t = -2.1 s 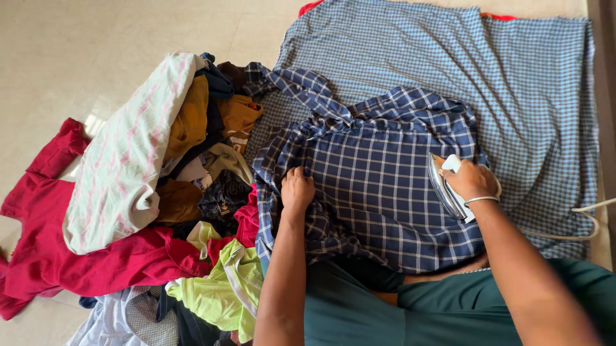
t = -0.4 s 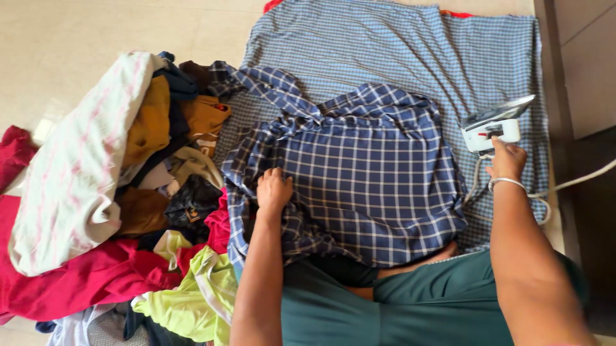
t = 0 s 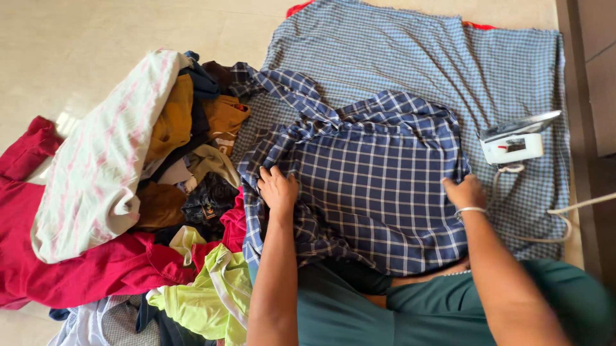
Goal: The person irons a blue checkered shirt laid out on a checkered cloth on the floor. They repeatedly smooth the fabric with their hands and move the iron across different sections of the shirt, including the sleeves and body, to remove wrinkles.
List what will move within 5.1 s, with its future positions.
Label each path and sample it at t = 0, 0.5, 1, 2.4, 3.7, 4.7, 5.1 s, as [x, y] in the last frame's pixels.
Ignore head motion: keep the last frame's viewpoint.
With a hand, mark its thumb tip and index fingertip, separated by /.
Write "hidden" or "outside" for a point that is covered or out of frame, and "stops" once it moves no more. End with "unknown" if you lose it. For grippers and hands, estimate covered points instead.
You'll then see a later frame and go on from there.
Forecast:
navy blue checkered shirt: [361, 185] [363, 184] [370, 190] [350, 217] [359, 226] [350, 232] [344, 205]
left hand: [292, 175]/[275, 170] [278, 182]/[264, 176] [249, 197]/[241, 195] [314, 206]/[314, 205] [244, 190]/[240, 175] [265, 188]/[246, 180] [247, 116]/[239, 116]
right hand: [443, 179]/[468, 178] [409, 203]/[427, 207] [398, 203]/[407, 207] [415, 216]/[418, 214] [434, 191]/[441, 192] [440, 197]/[451, 192] [449, 156]/[460, 155]

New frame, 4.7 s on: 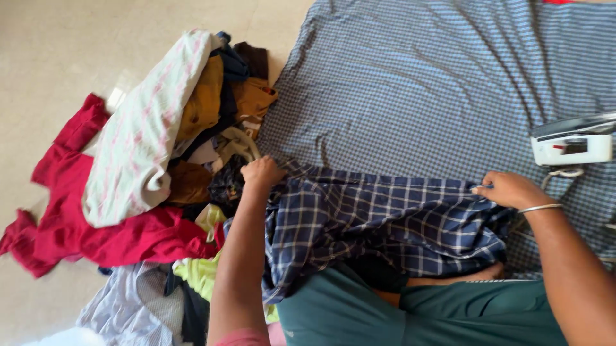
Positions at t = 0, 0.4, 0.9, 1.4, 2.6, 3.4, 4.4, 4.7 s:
navy blue checkered shirt: [371, 221] [366, 194] [375, 189] [364, 189] [370, 199] [368, 176] [373, 188] [371, 196]
left hand: [287, 172]/[269, 163] [271, 99]/[264, 100] [306, 116]/[281, 107] [293, 135]/[289, 137] [303, 123]/[290, 118] [370, 140]/[357, 121] [372, 157]/[357, 131] unknown
right hand: [474, 191]/[488, 187] [488, 148]/[503, 147] [483, 156]/[501, 155] [458, 198]/[472, 193] [464, 160]/[475, 162] [397, 157]/[408, 142] [500, 154]/[507, 161] [516, 150]/[524, 157]

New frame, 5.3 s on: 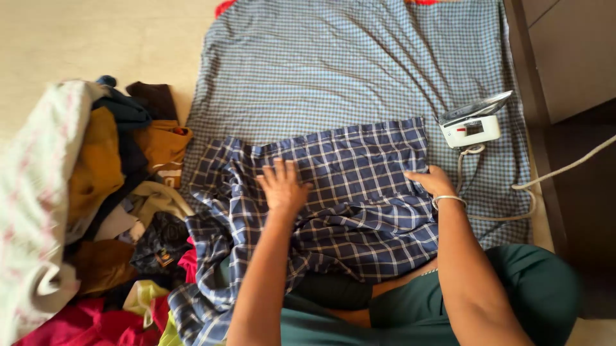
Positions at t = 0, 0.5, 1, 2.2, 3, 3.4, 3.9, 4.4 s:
navy blue checkered shirt: [313, 210] [302, 210] [317, 224] [308, 217] [314, 209] [310, 200] [307, 206] [321, 202]
left hand: [312, 184]/[290, 159] [326, 226]/[324, 224] [260, 167]/[247, 162] [286, 166]/[272, 153] [274, 163]/[251, 149] [289, 181]/[267, 168] [339, 229]/[323, 203] [366, 238]/[353, 216]
right hand: [407, 176]/[417, 175] [423, 173]/[432, 171] [358, 159]/[365, 146] [311, 173]/[314, 160] [385, 151]/[407, 133] [391, 166]/[411, 151] [422, 172]/[428, 169] [483, 143]/[512, 125]

